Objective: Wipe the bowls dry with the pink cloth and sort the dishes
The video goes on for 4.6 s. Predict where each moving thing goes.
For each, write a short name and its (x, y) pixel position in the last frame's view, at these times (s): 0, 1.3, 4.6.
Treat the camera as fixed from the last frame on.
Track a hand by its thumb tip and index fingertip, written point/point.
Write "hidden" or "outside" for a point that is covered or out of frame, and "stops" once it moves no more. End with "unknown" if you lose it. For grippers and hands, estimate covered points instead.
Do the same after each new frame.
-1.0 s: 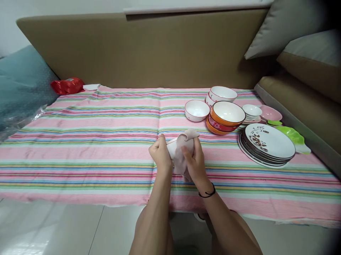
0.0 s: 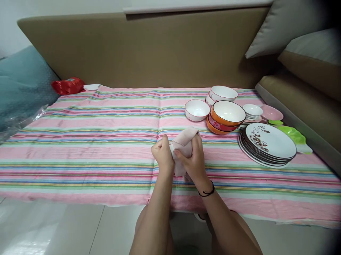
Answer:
white bowl with red rim and floral print: (175, 148) (175, 142) (186, 144)
pink cloth: (183, 147) (184, 149) (196, 160)
right hand: (175, 150)/(187, 132) (191, 144)/(191, 130) (207, 136)/(191, 136)

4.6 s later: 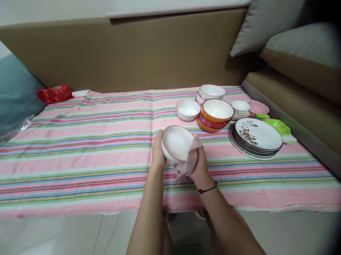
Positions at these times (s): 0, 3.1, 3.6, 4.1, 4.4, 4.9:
white bowl with red rim and floral print: (178, 145) (175, 147) (184, 145) (186, 143) (190, 143) (187, 152)
pink cloth: (189, 160) (184, 166) (187, 166) (189, 165) (195, 163) (195, 164)
left hand: (161, 129)/(170, 131) (159, 136)/(160, 128) unknown
right hand: (198, 136)/(183, 137) (186, 143)/(178, 143) (196, 142)/(185, 142) (199, 141)/(185, 140) (208, 136)/(195, 133) (208, 136)/(196, 132)

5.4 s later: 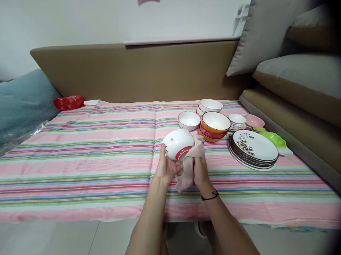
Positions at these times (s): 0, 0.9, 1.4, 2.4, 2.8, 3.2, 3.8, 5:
white bowl with red rim and floral print: (178, 145) (185, 153) (181, 146) (182, 156) (178, 158) stops
pink cloth: (190, 161) (191, 160) (191, 159) (191, 167) (187, 171) (187, 173) (189, 173) (186, 176)
left hand: (164, 142)/(180, 143) (175, 147)/(181, 149) (168, 142)/(180, 143) (175, 146)/(177, 153) (183, 151)/(175, 155) (187, 155)/(176, 154) (187, 159)/(176, 155) (185, 153)/(176, 153)

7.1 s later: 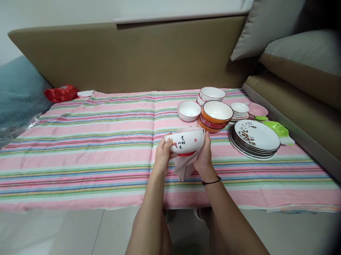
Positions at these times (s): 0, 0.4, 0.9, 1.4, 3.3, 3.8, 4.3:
white bowl with red rim and floral print: (184, 142) (184, 140) (177, 140) (184, 140) (183, 145) (184, 147) (173, 142)
pink cloth: (186, 161) (188, 157) (184, 151) (185, 162) (184, 163) (189, 163) hidden
left hand: (170, 137)/(174, 135) (169, 135)/(176, 135) (172, 135)/(173, 136) (171, 134)/(176, 134) (171, 133)/(168, 130) (162, 135)/(174, 131) (151, 140)/(160, 134)
right hand: (207, 130)/(194, 125) (206, 134)/(198, 125) (188, 140)/(188, 124) (205, 132)/(189, 129) (200, 135)/(185, 134) (204, 132)/(189, 129) unknown

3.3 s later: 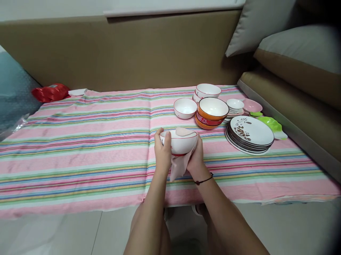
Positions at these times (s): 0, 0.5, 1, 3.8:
white bowl with red rim and floral print: (180, 143) (180, 145) (168, 141) (179, 148)
left hand: (167, 131)/(164, 128) (157, 134)/(170, 129) (147, 139)/(155, 133) (159, 137)/(170, 131)

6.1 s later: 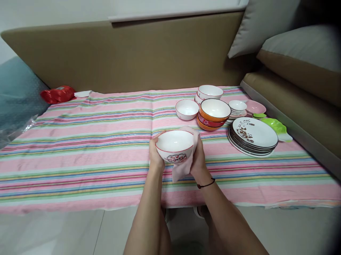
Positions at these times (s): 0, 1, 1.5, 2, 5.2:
white bowl with red rim and floral print: (175, 147) (179, 149) (179, 149) (174, 149) (183, 140)
pink cloth: hidden (189, 167) (189, 167) (185, 165) (190, 158)
left hand: (158, 137)/(166, 132) (161, 137)/(166, 129) (160, 137)/(166, 129) (160, 139)/(163, 136) (171, 136)/(179, 133)

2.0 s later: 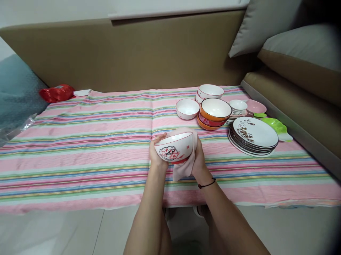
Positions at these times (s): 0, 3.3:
white bowl with red rim and floral print: (174, 148) (184, 140)
pink cloth: (185, 164) (190, 158)
left hand: (160, 138)/(163, 136) (172, 135)/(179, 132)
right hand: (193, 132)/(183, 133) (208, 129)/(194, 122)

